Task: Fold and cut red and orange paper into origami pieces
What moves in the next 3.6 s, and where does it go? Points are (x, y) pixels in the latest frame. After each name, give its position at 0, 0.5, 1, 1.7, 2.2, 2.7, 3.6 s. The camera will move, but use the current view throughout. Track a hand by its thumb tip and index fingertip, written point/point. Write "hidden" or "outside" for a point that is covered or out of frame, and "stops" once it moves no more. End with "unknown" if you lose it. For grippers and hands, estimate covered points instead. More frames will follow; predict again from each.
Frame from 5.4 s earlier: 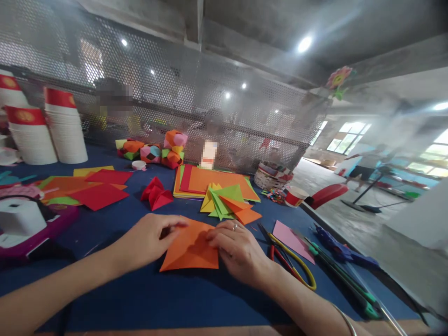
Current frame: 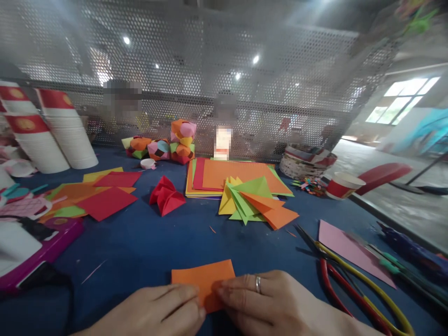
orange paper sheet: (204, 282) (203, 292) (207, 289) (208, 290) (203, 289) (205, 296) (196, 303)
right hand: (237, 311)/(222, 332) (243, 324)/outside (242, 329)/(233, 335) (249, 324)/outside (254, 325)/outside (233, 285)/(218, 264) (217, 311)/(207, 255)

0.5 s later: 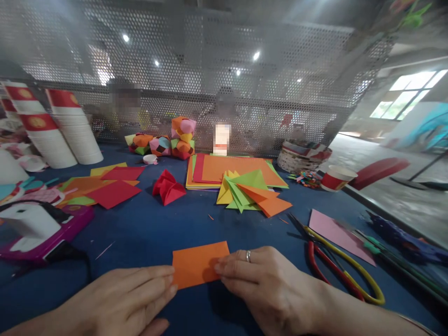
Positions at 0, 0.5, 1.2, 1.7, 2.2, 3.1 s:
orange paper sheet: (201, 264) (205, 263) (206, 264) (201, 264) (202, 267) (196, 274)
left hand: (162, 308)/(177, 294) (189, 312)/(204, 301) (175, 299)/(199, 302) unknown
right hand: (235, 288)/(219, 302) (235, 295)/(228, 301) (241, 290)/(236, 302) (245, 292)/(248, 301) (227, 258)/(214, 242) (214, 282)/(205, 237)

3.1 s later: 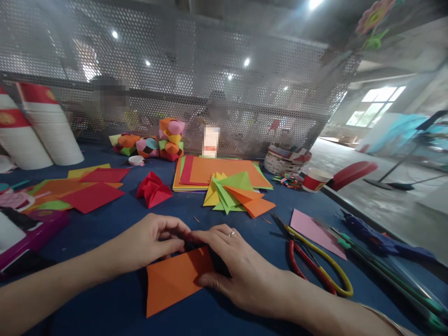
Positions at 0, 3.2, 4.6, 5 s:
orange paper sheet: (178, 278) (192, 276) (202, 274) (201, 270)
right hand: (197, 285)/(189, 239) (218, 264)/(222, 272) (215, 260)/(221, 262) (213, 258)/(212, 261)

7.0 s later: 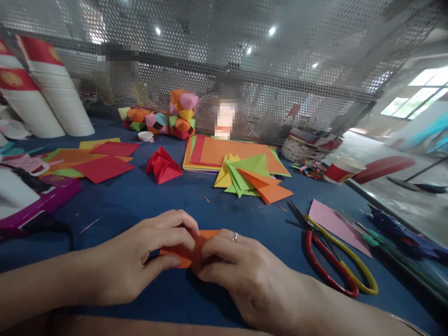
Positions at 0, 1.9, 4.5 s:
right hand: (214, 272)/(194, 285) (211, 274)/(202, 283) (244, 272)/(230, 288)

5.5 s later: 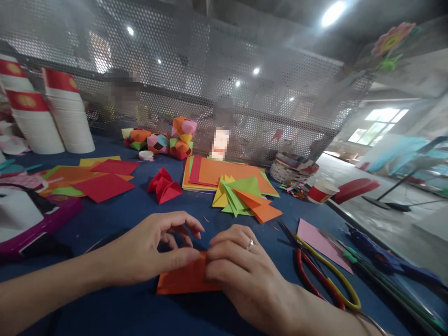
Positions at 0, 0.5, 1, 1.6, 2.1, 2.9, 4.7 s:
orange paper sheet: (189, 276) (198, 276) (203, 276) (203, 275) (202, 275) (203, 274) (195, 267)
left hand: (197, 251)/(201, 240) (168, 279)/(194, 292) unknown
right hand: (215, 263)/(207, 280) (209, 301)/(202, 295) (226, 313)/(225, 314) (204, 288)/(214, 293) (203, 283)/(211, 287) (203, 282)/(212, 287) (211, 273)/(218, 282)

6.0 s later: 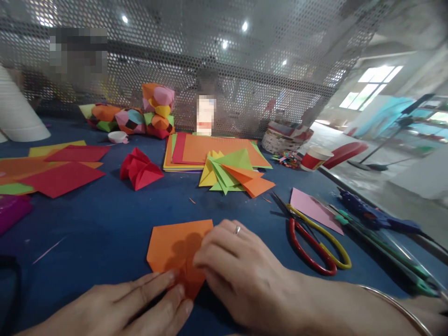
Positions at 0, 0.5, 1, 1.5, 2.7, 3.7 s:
orange paper sheet: (182, 254) (183, 255) (182, 254) (189, 247) (188, 266) (181, 264)
scissors with red and yellow handles: (307, 231) (307, 231) (307, 231) (307, 231) (307, 226) (189, 299)
right hand: (203, 262)/(198, 275) (189, 319)/(187, 314) outside/(189, 321) (190, 326)/(183, 314) (301, 238)/(295, 210) (181, 257)/(188, 248)

